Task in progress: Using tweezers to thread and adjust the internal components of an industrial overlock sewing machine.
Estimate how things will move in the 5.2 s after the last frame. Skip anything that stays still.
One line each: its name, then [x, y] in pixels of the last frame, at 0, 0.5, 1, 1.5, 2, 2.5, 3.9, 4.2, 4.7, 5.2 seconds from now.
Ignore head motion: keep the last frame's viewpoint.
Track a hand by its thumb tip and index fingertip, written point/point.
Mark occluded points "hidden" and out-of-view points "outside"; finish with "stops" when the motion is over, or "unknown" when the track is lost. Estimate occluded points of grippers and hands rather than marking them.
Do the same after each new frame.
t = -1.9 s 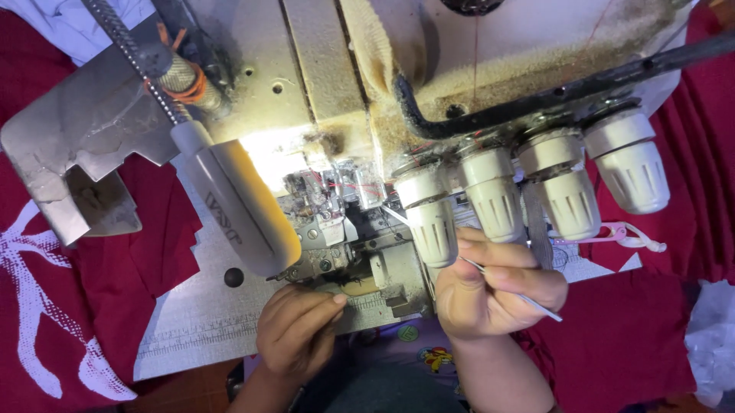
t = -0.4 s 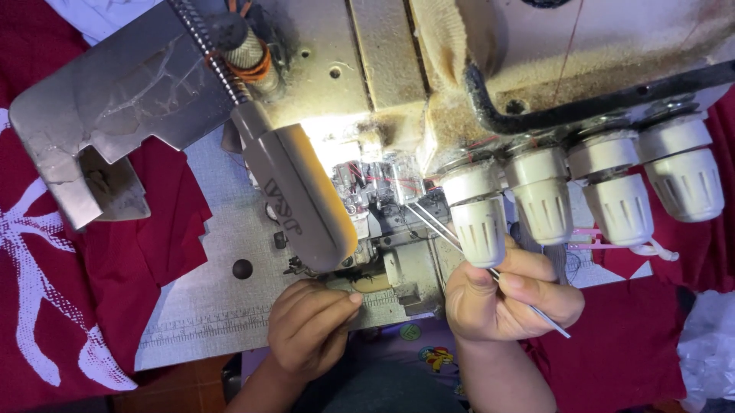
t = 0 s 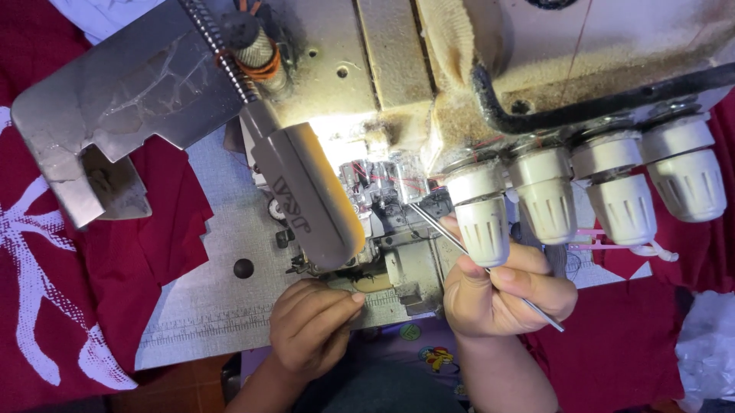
metal tweezers: [487, 268] [489, 269] [481, 272] [477, 274] [473, 271] [481, 273] [475, 270] [475, 269] [476, 268] [464, 277]
right hand: [474, 258]/[512, 280] [472, 257]/[516, 280] [470, 263]/[508, 288] [468, 262]/[503, 286] [464, 267]/[503, 289] [470, 261]/[509, 286] [466, 264]/[503, 285] [460, 260]/[498, 281] [464, 260]/[502, 279] [455, 289]/[496, 300]

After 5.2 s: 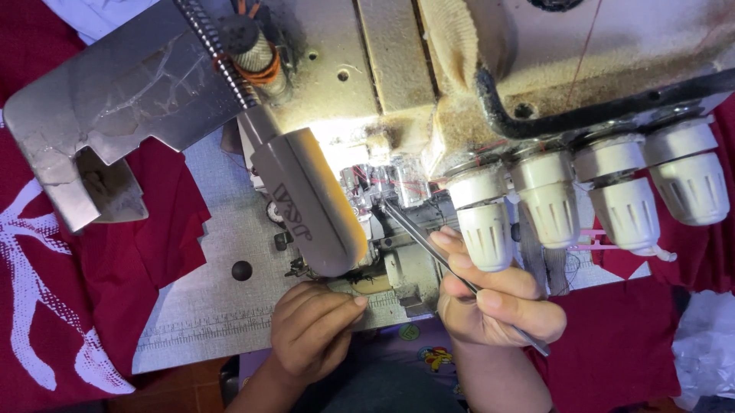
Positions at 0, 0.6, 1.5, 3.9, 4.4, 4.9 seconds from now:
metal tweezers: [465, 279] [529, 320] [475, 273] [452, 228] [483, 260] [532, 282]
left hand: [355, 310]/[361, 302] [352, 323]/[345, 316] outside unknown
right hand: [455, 292]/[497, 302] [506, 315]/[543, 318] [456, 268]/[501, 283] [423, 221]/[462, 242] [453, 250]/[494, 272] [524, 275]/[576, 293]

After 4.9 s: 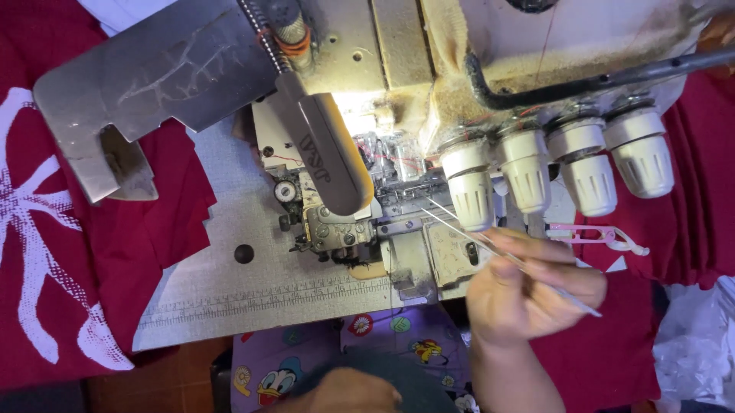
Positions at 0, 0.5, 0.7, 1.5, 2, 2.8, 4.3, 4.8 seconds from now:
metal tweezers: [511, 258] hidden hidden hidden [519, 326] [510, 245] [476, 265] [500, 290]
thin dark thread: [392, 310] [391, 294] [409, 277] [417, 272] [421, 269] hidden hidden hidden
left hand: outside [373, 398]/[397, 382] [386, 338]/[416, 344] [427, 263]/[440, 256] [429, 267]/[441, 256] [314, 285]/[310, 269] [371, 253]/[358, 228] [335, 241]/[347, 244]
right hand: [504, 253]/[549, 266] [613, 81]/[605, 71] [600, 79]/[605, 87] [679, 252]/[713, 247] [506, 327]/[556, 336] [450, 213]/[471, 224] [487, 286]/[524, 286] [493, 294]/[533, 298]

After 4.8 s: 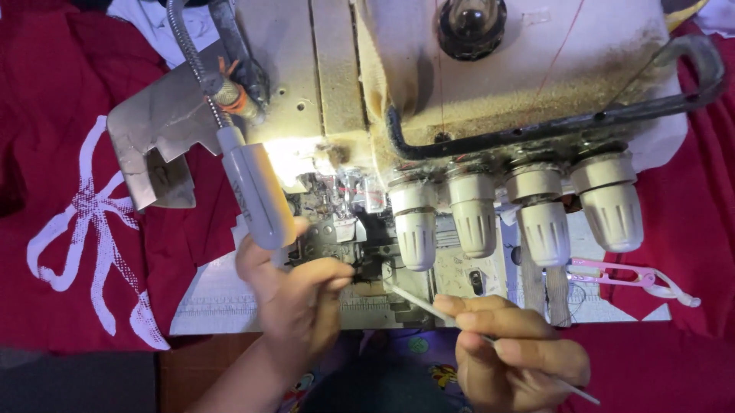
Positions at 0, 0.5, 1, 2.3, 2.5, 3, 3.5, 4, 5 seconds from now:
metal tweezers: [482, 337] [489, 282] [491, 280] [494, 276] [493, 277] [491, 276] [491, 274] [490, 270] [470, 329]
left hand: [328, 268]/[340, 272] [284, 282]/[279, 258] [293, 283]/[293, 257] [298, 283]/[299, 256] [298, 283]/[299, 256] [299, 282]/[303, 255] [301, 282]/[306, 256] [304, 281]/[309, 255] [368, 278]/[367, 257]
right hand: [474, 340]/[515, 352] [437, 243]/[436, 245] [433, 241]/[448, 248] [434, 235]/[436, 247] [430, 238]/[446, 234] [427, 240]/[441, 228] [430, 238]/[440, 226] [427, 238]/[433, 227] [458, 334]/[499, 342]

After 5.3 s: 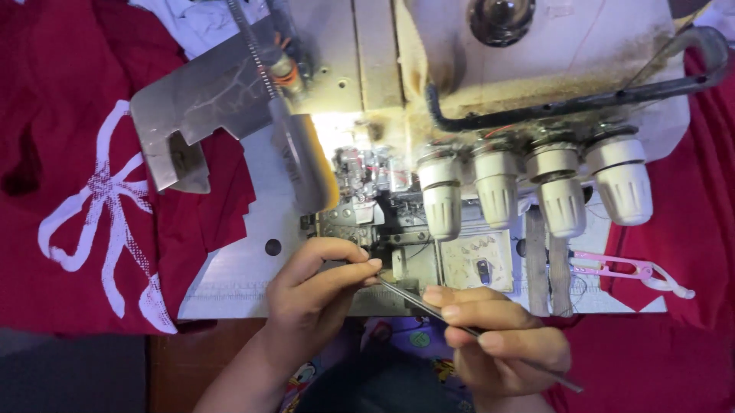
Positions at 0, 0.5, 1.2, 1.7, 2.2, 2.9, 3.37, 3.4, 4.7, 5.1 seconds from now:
metal tweezers: [471, 330] [460, 355] [496, 355] [494, 292] [481, 289] [483, 287] [484, 289] [484, 289] [509, 284] [577, 361]
thin dark thread: [370, 255] [410, 297] [408, 291] hidden hidden hidden hidden hidden hidden hidden
left hand: [366, 272]/[376, 262] [396, 292]/[408, 291] [396, 290]/[413, 280] [281, 261]/[278, 242] [286, 263]/[294, 238] [286, 262]/[294, 237] [287, 260]/[296, 236] [287, 260]/[296, 236] [283, 263]/[280, 246] [451, 272]/[453, 254]
right hand: [462, 340]/[497, 341] [495, 402]/[528, 397] [486, 365]/[522, 370] [444, 247]/[472, 265] [431, 244]/[439, 238] [435, 241]/[442, 231] [434, 244]/[439, 232] [435, 243]/[439, 232] [460, 249]/[486, 262] [576, 358]/[610, 359]

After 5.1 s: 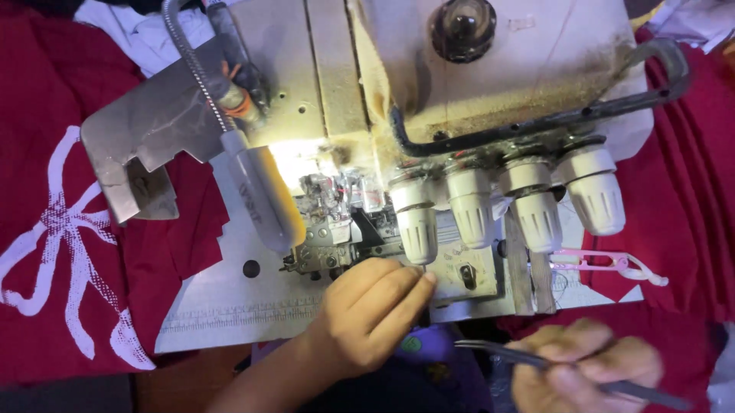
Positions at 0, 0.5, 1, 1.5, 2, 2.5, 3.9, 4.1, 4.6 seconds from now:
metal tweezers: [563, 371] [540, 245] [561, 267] [502, 306] [549, 412] outside [445, 294] [432, 255] [400, 254]
grey metal cover plate: [149, 126] [149, 126] [149, 126] [149, 126] [149, 126] [149, 126] [129, 126] [136, 132] [153, 130]
thin dark thread: hidden hidden [518, 312] [485, 355] [453, 397] [442, 355] hidden hidden hidden
left hand: [432, 294]/[432, 276] [524, 314]/[533, 300] [525, 379]/[549, 365] [474, 373]/[461, 370] outside [408, 330]/[407, 351] [72, 164]/[63, 125] [99, 169]/[48, 130] [101, 167]/[73, 132]
right hand: [562, 367]/[594, 367] [513, 257]/[474, 252] [516, 279]/[512, 284] [488, 311]/[453, 292] [492, 385]/[481, 383] [478, 360]/[459, 361] [440, 243]/[457, 246] [425, 206]/[439, 217] [386, 210]/[404, 228]

